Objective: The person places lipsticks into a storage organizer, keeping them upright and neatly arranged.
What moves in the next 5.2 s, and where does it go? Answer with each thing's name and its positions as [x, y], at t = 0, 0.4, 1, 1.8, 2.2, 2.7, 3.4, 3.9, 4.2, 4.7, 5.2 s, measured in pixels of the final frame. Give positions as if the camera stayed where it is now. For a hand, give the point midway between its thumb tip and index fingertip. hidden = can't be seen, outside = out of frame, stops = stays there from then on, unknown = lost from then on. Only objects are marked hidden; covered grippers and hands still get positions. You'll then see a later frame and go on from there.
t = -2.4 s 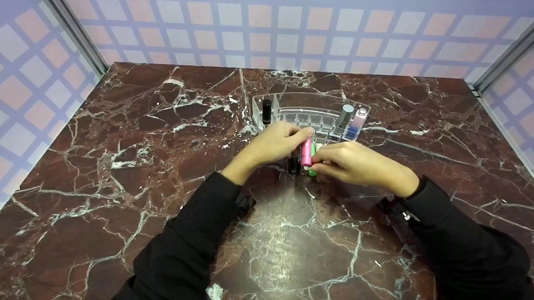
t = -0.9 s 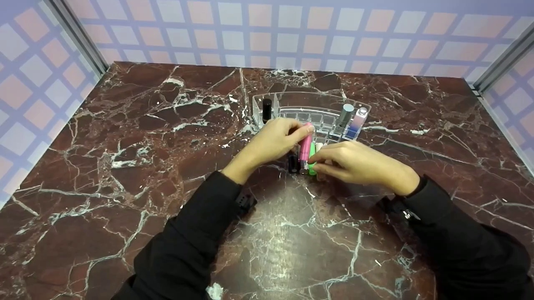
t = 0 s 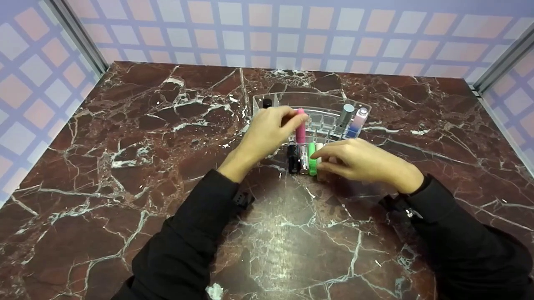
bright pink lipstick: [300, 126] [292, 112] [283, 106] [279, 109] stops
left hand: [302, 121] [293, 106] [283, 98] [280, 99] [281, 102] [283, 102] [279, 98] [273, 108] [269, 129] [268, 130] [265, 134]
right hand: [314, 160] [334, 146] [341, 144] stops

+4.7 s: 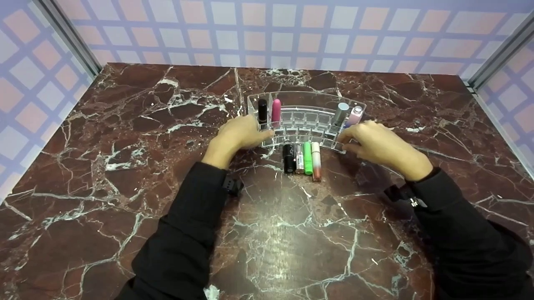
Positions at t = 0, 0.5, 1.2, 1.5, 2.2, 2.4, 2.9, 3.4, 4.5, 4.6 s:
right hand: [338, 142] [338, 143] [336, 143] [331, 141] [317, 153] [320, 154] [320, 154] [319, 156] [325, 154] [325, 153]

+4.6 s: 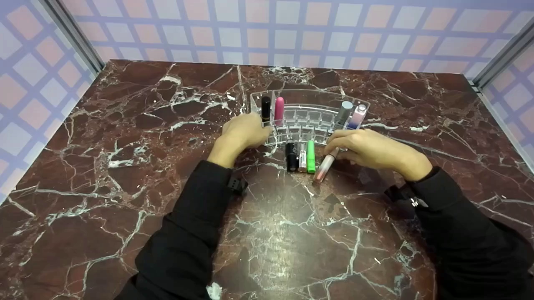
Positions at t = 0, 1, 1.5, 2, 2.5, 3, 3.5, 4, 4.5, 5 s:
white and coral gradient lip gloss: [326, 163] [321, 126] [319, 126] [314, 133] [313, 112] [321, 116] [325, 124] [324, 130] stops
left hand: [262, 130] [308, 129] [300, 139] [296, 130] [295, 115] [305, 133] [317, 149] [316, 155] stops
right hand: [328, 152] [328, 119] [326, 119] [325, 111] [326, 115] [329, 108] [327, 107] [323, 111] [322, 111] [318, 112]

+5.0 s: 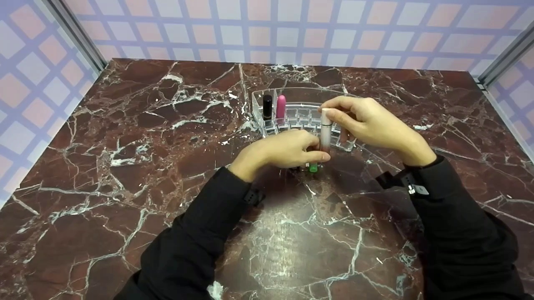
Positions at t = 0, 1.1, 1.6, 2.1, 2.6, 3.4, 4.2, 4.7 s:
white and coral gradient lip gloss: [325, 132] [329, 117] [338, 100] [336, 104] [333, 109] stops
left hand: [319, 157] [310, 146] [285, 128] [271, 127] [266, 128] [258, 133] stops
right hand: [320, 111] [326, 103] [335, 87] [331, 93] [330, 98] [330, 91] [348, 82] [357, 112]

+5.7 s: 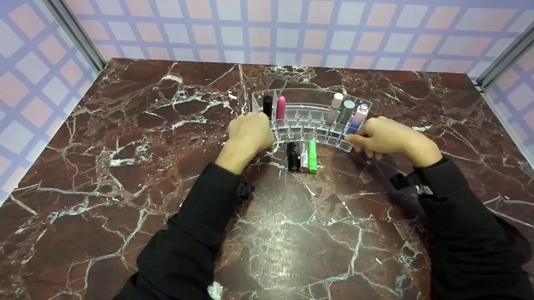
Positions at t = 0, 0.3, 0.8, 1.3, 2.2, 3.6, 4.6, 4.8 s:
glossy black lipstick: [293, 157] [293, 157] [293, 157] [293, 157] [283, 162] [271, 164] [296, 144] [301, 137]
left hand: [258, 134] [258, 134] [258, 134] [269, 131] [279, 148] [268, 147] [288, 126] [292, 121]

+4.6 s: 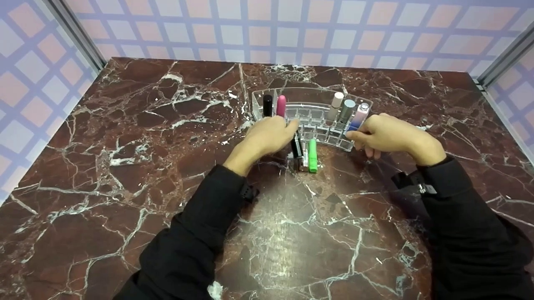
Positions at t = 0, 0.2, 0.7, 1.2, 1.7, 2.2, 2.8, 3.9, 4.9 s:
glossy black lipstick: [296, 143] [302, 136] [310, 132] [316, 132] [316, 135] [315, 137] [314, 138] [312, 140] [301, 102]
left hand: [288, 126] [292, 120] [306, 118] [311, 117] [311, 119] [312, 115] [313, 115] [314, 116] [303, 82]
right hand: [350, 140] [344, 138] [328, 144] [318, 145] [321, 150] [319, 153] [320, 154] [316, 157] [340, 140]

